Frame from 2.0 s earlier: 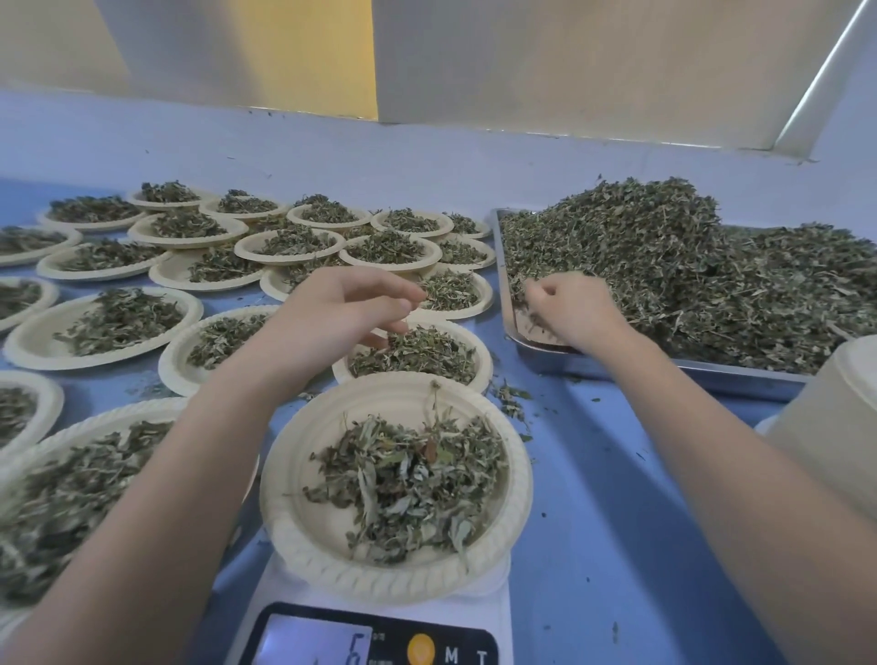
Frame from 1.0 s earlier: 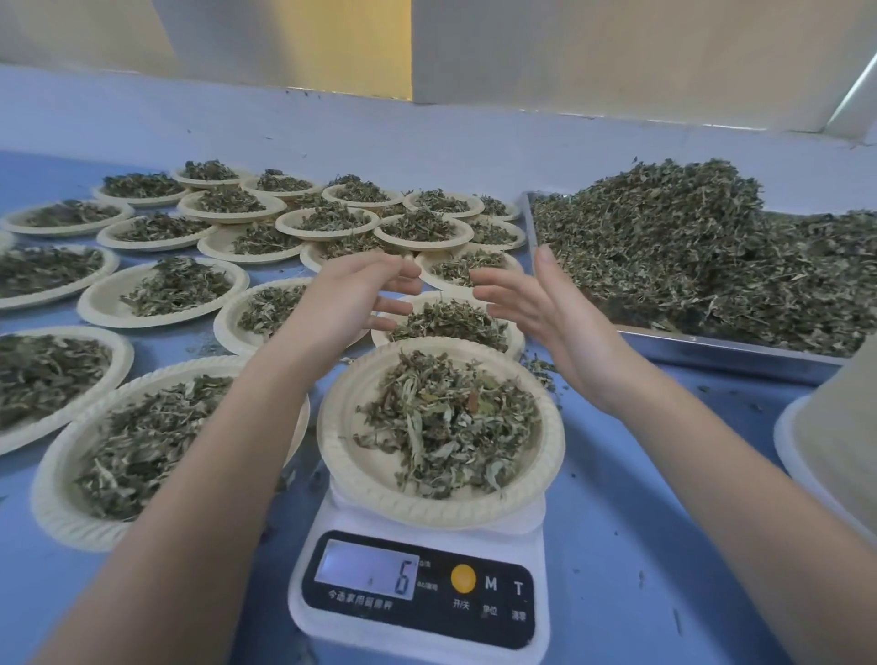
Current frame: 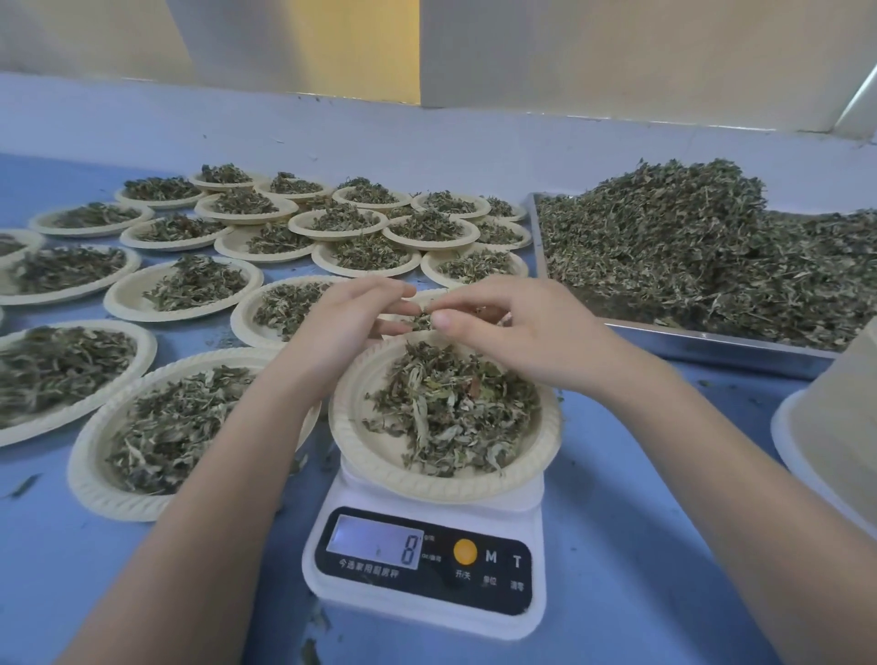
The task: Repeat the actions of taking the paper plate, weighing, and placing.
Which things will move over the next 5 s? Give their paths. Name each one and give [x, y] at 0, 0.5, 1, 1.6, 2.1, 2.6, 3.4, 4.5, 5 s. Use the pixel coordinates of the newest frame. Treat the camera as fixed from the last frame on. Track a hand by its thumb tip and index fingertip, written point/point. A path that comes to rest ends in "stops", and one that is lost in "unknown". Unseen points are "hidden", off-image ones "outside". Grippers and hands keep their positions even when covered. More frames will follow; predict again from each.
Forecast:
pinch of dried leaves: hidden [426, 382] [416, 367] [449, 287] [457, 286] [446, 291] [461, 321] hidden hidden
left hand: [404, 280]/[422, 288] [392, 274]/[411, 283] [388, 275]/[407, 284] [386, 278]/[402, 288] [388, 274]/[409, 285] [389, 277]/[405, 288] [388, 276]/[408, 288] [400, 278]/[419, 293] [385, 304]/[396, 297]
right hand: [427, 316]/[411, 313] [404, 376]/[387, 372] [419, 358]/[397, 348] [459, 270]/[444, 254] [447, 297]/[442, 273] [444, 304]/[432, 274] [437, 302]/[436, 300] [541, 262]/[554, 287] [510, 324]/[516, 277]

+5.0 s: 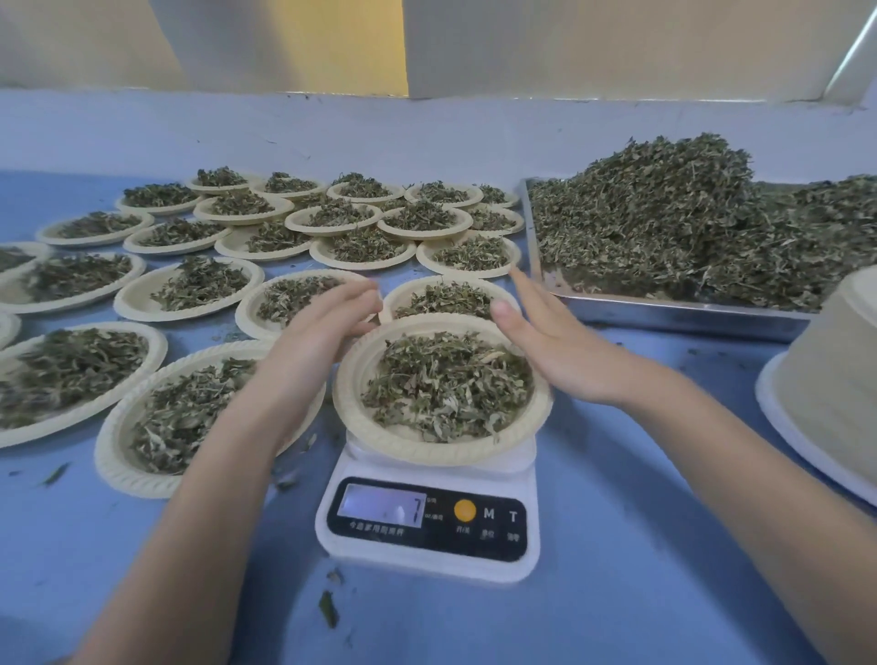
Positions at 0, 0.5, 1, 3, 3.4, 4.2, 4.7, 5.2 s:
paper plate of dried leaves: [443, 388] [432, 344] [253, 216] [161, 201] stops
left hand: [380, 289]/[391, 283] [342, 309]/[340, 265] [159, 206]/[155, 181] [418, 244]/[425, 240] [795, 285]/[804, 298] [872, 276]/[847, 290] [872, 257]/[866, 257] [862, 248]/[865, 258]
right hand: [499, 301]/[505, 258] [506, 263]/[486, 259] [319, 202]/[325, 218] [427, 223]/[414, 242] [808, 251]/[863, 282] outside outside outside

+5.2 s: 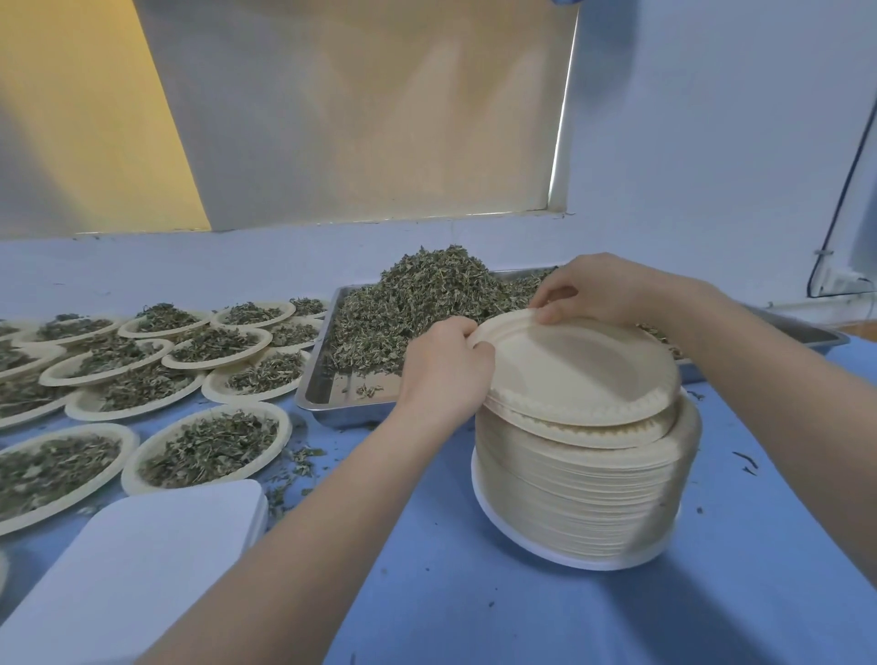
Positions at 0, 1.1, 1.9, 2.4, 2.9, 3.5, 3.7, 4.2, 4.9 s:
paper plate: [573, 366] [263, 426] [202, 535] stops
paper plate: [581, 409] [424, 473] stops
left hand: [475, 345]/[487, 350] [123, 419]/[157, 394] [46, 475]/[66, 455] [98, 452]/[114, 433] [104, 455]/[117, 441] [68, 471]/[86, 447] [53, 467]/[77, 438] [180, 412]/[206, 382] [341, 352]/[349, 339]
right hand: [533, 315]/[527, 312] [242, 380]/[250, 377] [174, 417]/[205, 420] [159, 413]/[188, 418] [166, 654]/[181, 432] outside/[183, 439] outside/[173, 394] [209, 407]/[241, 327] [446, 355]/[478, 335]

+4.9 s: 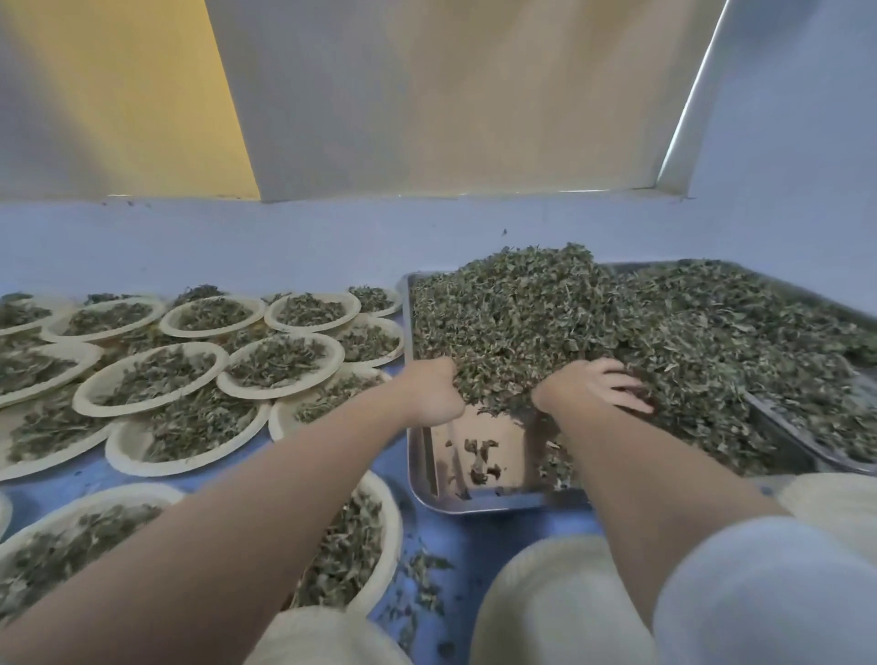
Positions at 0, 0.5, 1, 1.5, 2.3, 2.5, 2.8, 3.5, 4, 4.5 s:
handful of dried leaves: hidden hidden hidden hidden [456, 411] [465, 400] [488, 388] [394, 408] outside outside
left hand: [453, 399]/[454, 374] [435, 386]/[437, 353] [404, 400]/[412, 375] [412, 416]/[412, 375] [440, 437]/[438, 390] [431, 432]/[434, 390] [446, 428]/[456, 428] [248, 437]/[325, 454] [64, 649]/[106, 652] outside
right hand: [565, 393]/[605, 368] [478, 350]/[501, 336] [423, 390]/[424, 384] [429, 459]/[430, 419] [428, 454]/[460, 477] [471, 369]/[468, 396] [531, 354]/[508, 368] [421, 358]/[375, 360] outside outside/[163, 636]

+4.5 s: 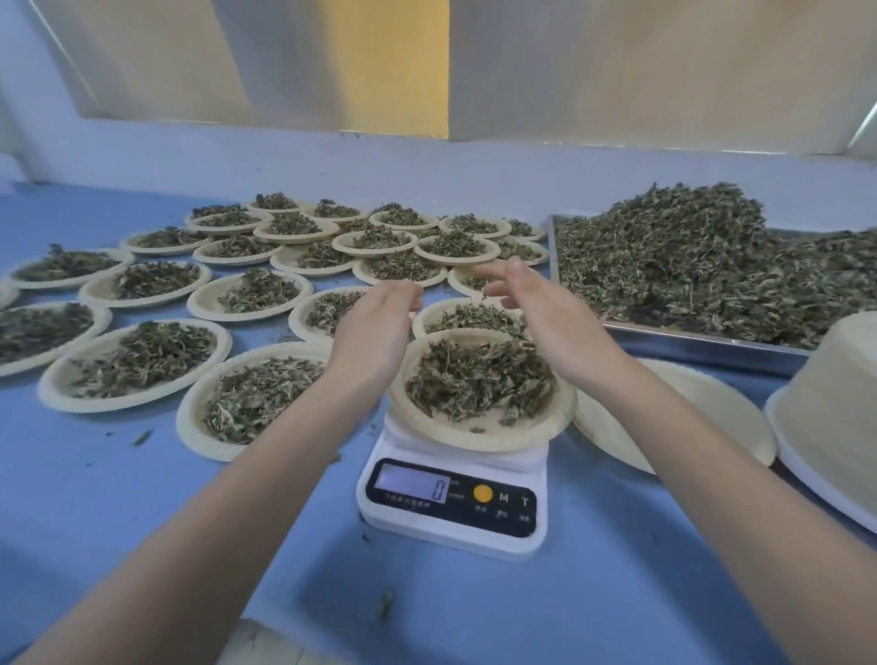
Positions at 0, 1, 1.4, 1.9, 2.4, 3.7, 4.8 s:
pinch of dried leaves: hidden [453, 366] [458, 303] [473, 315] [524, 292] [487, 312] [493, 311]
left hand: [410, 282]/[429, 288] [403, 285]/[426, 290] [401, 278]/[422, 279] [431, 274]/[449, 276] [523, 233]/[537, 242] [486, 257]/[499, 285] [486, 311]/[494, 296]
right hand: [515, 253]/[465, 263] [443, 366]/[432, 340] [465, 283]/[463, 273] [474, 299]/[476, 289] [533, 263]/[536, 253] [470, 276]/[467, 273] [467, 281]/[465, 282]

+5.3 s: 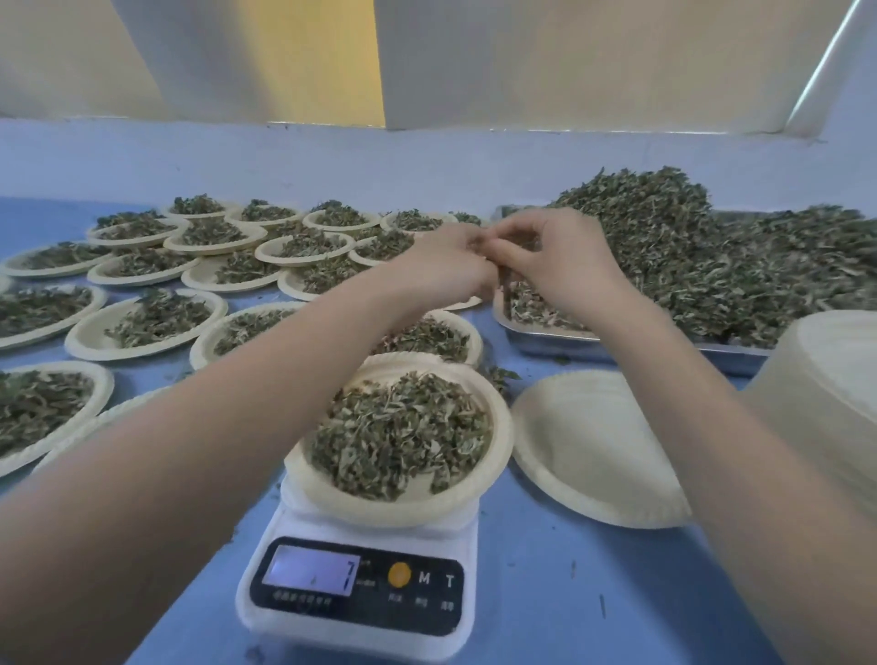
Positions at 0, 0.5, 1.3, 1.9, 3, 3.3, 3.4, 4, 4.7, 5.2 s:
paper plate: [399, 439] [399, 439] [341, 372] [186, 257] [356, 295] stops
paper plate: [610, 447] [610, 447] [610, 447] [610, 447] [610, 447] [625, 437] [624, 442] [454, 393] [386, 456] [381, 451]
handful of dried leaves: [399, 435] [399, 435] [342, 368] [189, 255] [353, 293] stops
left hand: [485, 286]/[511, 264] [461, 301]/[465, 262] [262, 303]/[226, 256] [107, 224]/[87, 188] [387, 285]/[403, 255] [507, 391]/[532, 377] [525, 414]/[546, 390] [358, 375]/[374, 374] [285, 422]/[282, 397] [246, 445]/[259, 409]
right hand: [484, 240]/[478, 244] [495, 275]/[510, 248] [443, 310]/[447, 355] [279, 268]/[269, 273] [402, 270]/[416, 247] [506, 439]/[527, 413] [538, 484]/[560, 457] [477, 489]/[454, 462] [425, 483]/[424, 382] [386, 527]/[429, 372]

